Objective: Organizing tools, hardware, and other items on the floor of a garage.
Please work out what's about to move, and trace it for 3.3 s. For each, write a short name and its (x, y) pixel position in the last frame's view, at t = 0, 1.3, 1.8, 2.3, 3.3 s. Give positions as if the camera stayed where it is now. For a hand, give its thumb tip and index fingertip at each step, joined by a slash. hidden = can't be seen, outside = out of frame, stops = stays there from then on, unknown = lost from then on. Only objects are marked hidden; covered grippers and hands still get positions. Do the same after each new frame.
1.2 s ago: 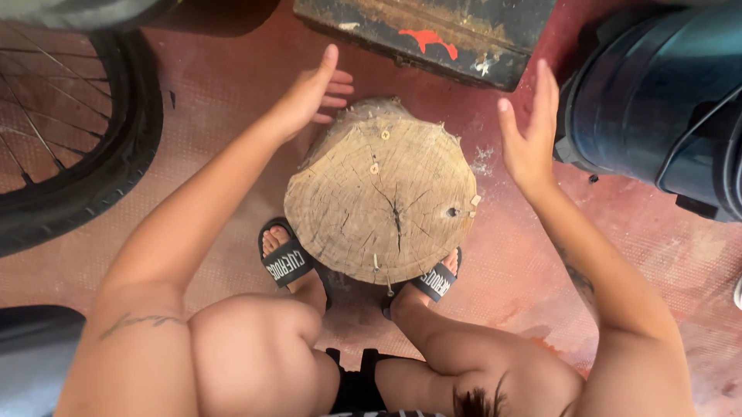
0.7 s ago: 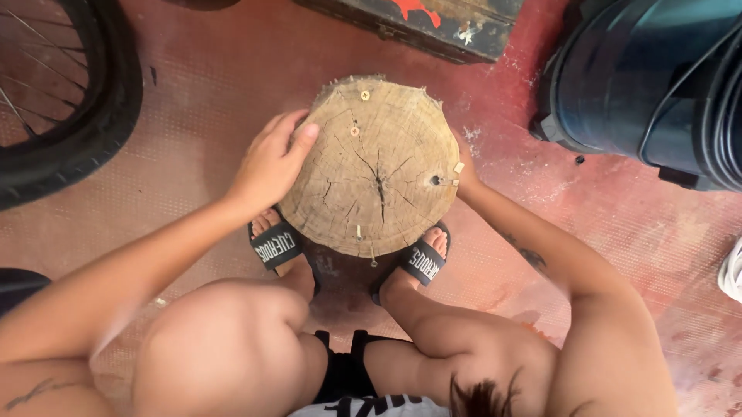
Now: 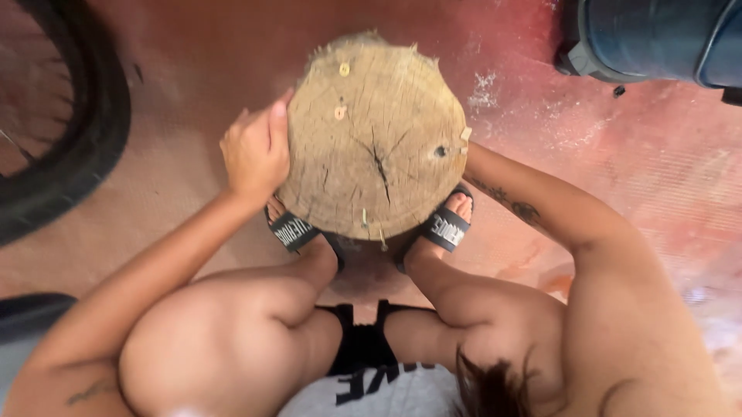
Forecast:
wooden log stump with screws: (371, 139) (325, 173) (371, 44) outside outside
left hand: (280, 106)/(295, 93) (239, 158)/(226, 110) outside outside outside
right hand: (431, 102)/(434, 95) (433, 109)/(438, 86) outside outside (575, 167)/(657, 107)

